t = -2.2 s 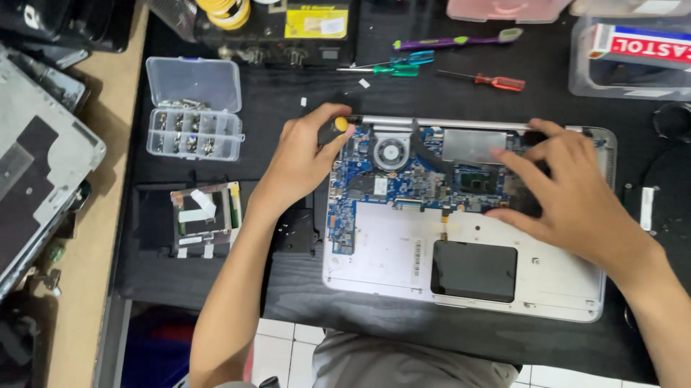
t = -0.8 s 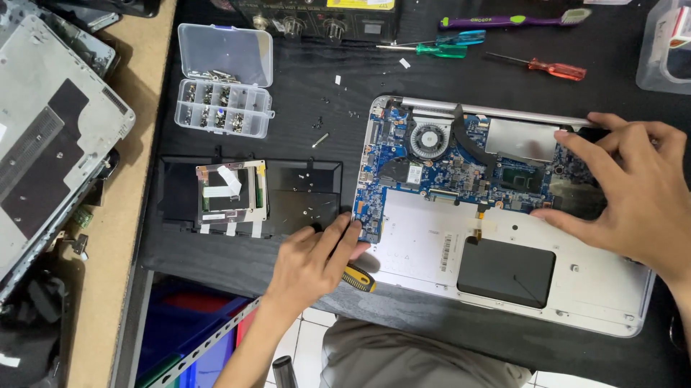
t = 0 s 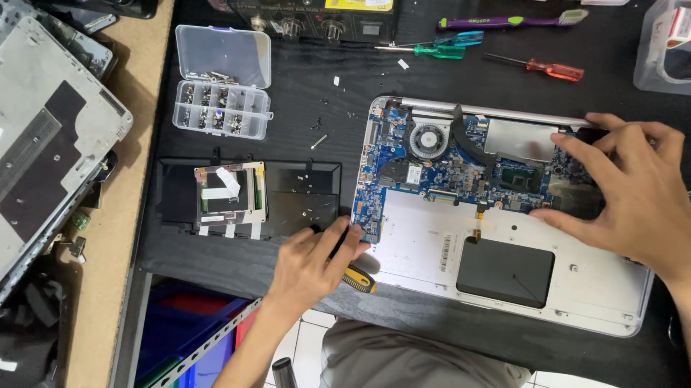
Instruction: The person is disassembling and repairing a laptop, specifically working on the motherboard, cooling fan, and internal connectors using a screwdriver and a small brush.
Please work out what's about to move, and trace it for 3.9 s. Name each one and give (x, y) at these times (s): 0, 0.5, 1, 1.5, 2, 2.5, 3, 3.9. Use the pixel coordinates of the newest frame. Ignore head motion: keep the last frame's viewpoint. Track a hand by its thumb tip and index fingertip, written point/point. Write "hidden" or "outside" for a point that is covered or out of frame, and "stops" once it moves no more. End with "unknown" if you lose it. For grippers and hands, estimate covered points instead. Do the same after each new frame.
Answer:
yellow and black screwdriver: (355, 278) (319, 175) (333, 143) (330, 133) (325, 138) (332, 137) (353, 189) (364, 181)
left hand: (368, 243)/(354, 232) (342, 168)/(349, 180) (347, 156)/(355, 169) (347, 156)/(355, 162) (347, 161)/(362, 167) (353, 160)/(364, 165) (326, 194)/(363, 151) (341, 184)/(369, 136)
right hand: (531, 219)/(555, 139) (534, 217)/(554, 138) (639, 157)/(684, 118) (637, 140)/(675, 129) (637, 141)/(680, 149) (627, 148)/outside (620, 158)/outside (617, 164)/outside

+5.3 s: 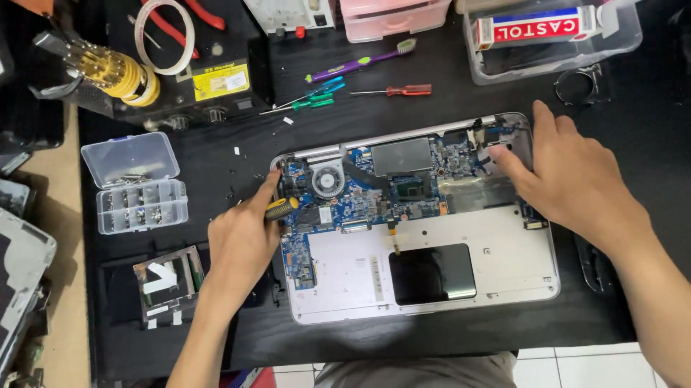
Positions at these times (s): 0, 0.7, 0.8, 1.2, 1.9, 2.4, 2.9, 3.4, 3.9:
yellow and black screwdriver: (279, 209) (170, 167) (182, 157) (234, 161) (238, 168) (241, 166) (241, 167) (246, 169) (260, 164)
opened silver laptop with blue motherboard: (413, 218) (403, 224) (403, 223) (404, 224) (405, 225) (406, 224) (406, 224) (407, 224) (400, 225)
left hand: (263, 224)/(272, 170) (160, 163)/(191, 161) (175, 164)/(202, 147) (235, 171)/(233, 152) (242, 176)/(236, 161) (246, 177)/(239, 161) (245, 176)/(238, 159) (266, 177)/(250, 166) (277, 173)/(258, 170)
right hand: (496, 149)/(540, 104) (507, 148)/(540, 106) (506, 147)/(540, 108) (509, 152)/(548, 105) (511, 153)/(548, 107) (513, 153)/(549, 107) (512, 153)/(547, 106) (512, 153)/(546, 107) (501, 154)/(541, 128)

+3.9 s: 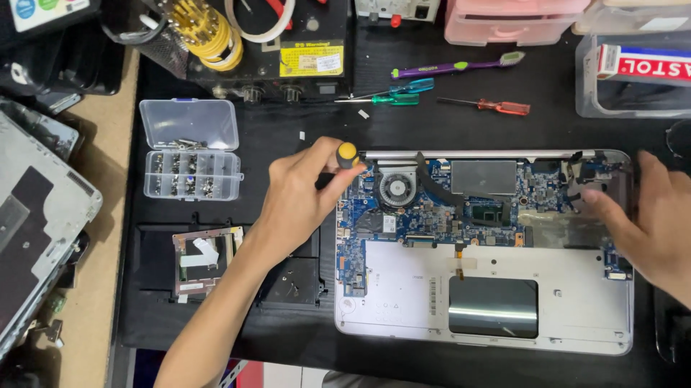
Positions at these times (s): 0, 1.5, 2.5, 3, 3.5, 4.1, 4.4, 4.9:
yellow and black screwdriver: (347, 156) (335, 154) (335, 161) (335, 164) (339, 159) (343, 165) (331, 156) (327, 160)
left hand: (362, 169)/(343, 162) (357, 166)/(319, 169) (345, 167)/(352, 134) (343, 166)/(347, 158) (347, 168)/(350, 148) (363, 179)/(330, 162) (341, 162)/(313, 168) (363, 179)/(332, 168)
right hand: (585, 191)/(634, 172) (335, 146)/(347, 166) (372, 153)/(319, 164) (352, 160)/(294, 163) (321, 186)/(313, 155) (353, 152)/(339, 157) (315, 174)/(330, 157) (334, 160)/(323, 165)

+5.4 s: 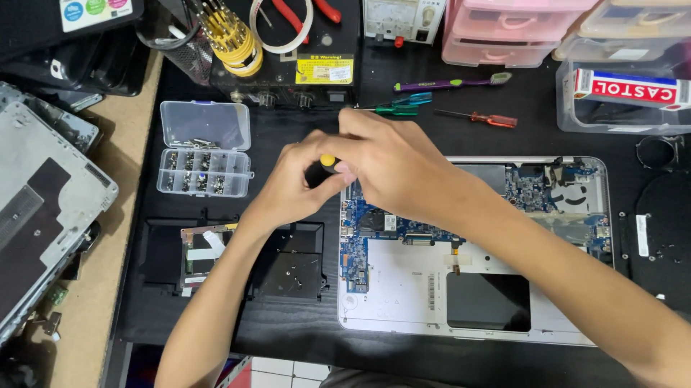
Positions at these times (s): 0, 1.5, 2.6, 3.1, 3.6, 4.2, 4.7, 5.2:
yellow and black screwdriver: (329, 163) (327, 144) (330, 144) (330, 142) (333, 147) (336, 158) stops
left hand: (353, 173)/(350, 164) (350, 163)/(326, 161) (342, 160)/(318, 166) (344, 163)/(322, 167) (349, 163)/(324, 171) (354, 175)/(339, 165) (350, 168)/(344, 163) (345, 164)/(337, 162)
right hand: (365, 160)/(343, 164) (354, 165)/(352, 128) (326, 156)/(330, 133) (329, 150)/(329, 137) (326, 148)/(335, 149) (344, 148)/(340, 150) (355, 149)/(310, 142) (318, 170)/(332, 160)

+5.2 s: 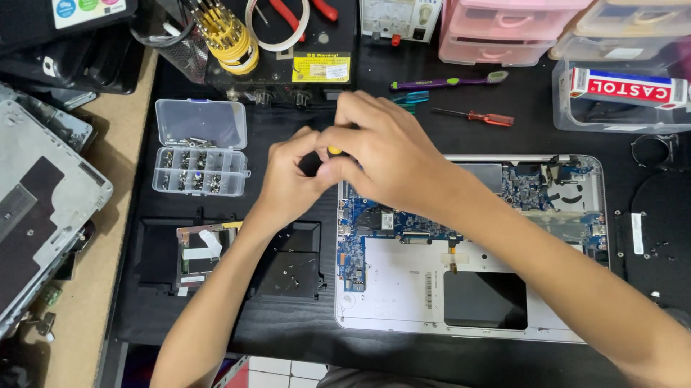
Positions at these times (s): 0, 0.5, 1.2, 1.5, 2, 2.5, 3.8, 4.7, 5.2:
yellow and black screwdriver: (335, 150) (341, 165) (332, 147) (330, 152) (328, 141) (310, 135) (300, 131) (298, 133) (312, 135)
left hand: (343, 162)/(335, 160) (346, 171)/(343, 154) (351, 168)/(331, 157) (347, 163)/(339, 151) (350, 164)/(338, 150) (339, 155)/(334, 142) (327, 141)/(324, 133) (325, 145)/(325, 137) (326, 153)/(334, 143)
right hand: (316, 167)/(330, 158) (346, 155)/(322, 155) (354, 141)/(323, 149) (330, 152)/(324, 153) (344, 141)/(334, 113) (355, 173)/(361, 172) (367, 167)/(377, 169) (352, 171)/(357, 170) (397, 208)/(403, 210)

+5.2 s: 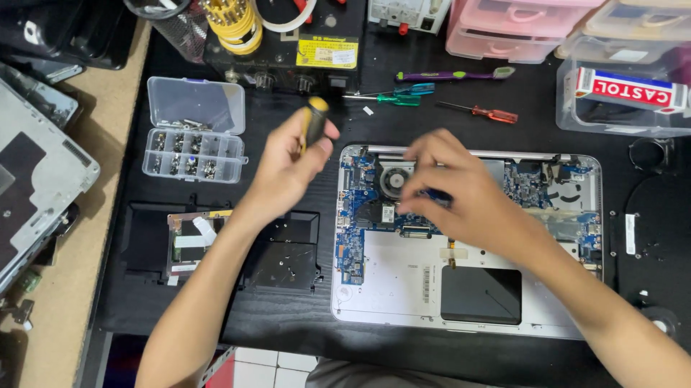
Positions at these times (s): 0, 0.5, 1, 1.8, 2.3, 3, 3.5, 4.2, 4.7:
yellow and black screwdriver: (313, 125) (318, 134) (320, 143) (314, 144) (293, 119) (334, 168) (334, 152) (325, 146) (322, 147)
left hand: (327, 144)/(335, 134) (334, 141)/(324, 147) (334, 149)/(325, 152) (330, 151)/(326, 150) (280, 101)/(311, 119) (332, 167)/(347, 162) (336, 163)/(342, 156) (329, 155)/(335, 159) (329, 158)/(340, 162)
right hand: (399, 202)/(404, 205) (518, 238)/(511, 229) outside outside (542, 296)/(522, 284) (422, 246)/(413, 251) (420, 236)/(410, 241) (365, 159)/(362, 159) (354, 163)/(358, 159)

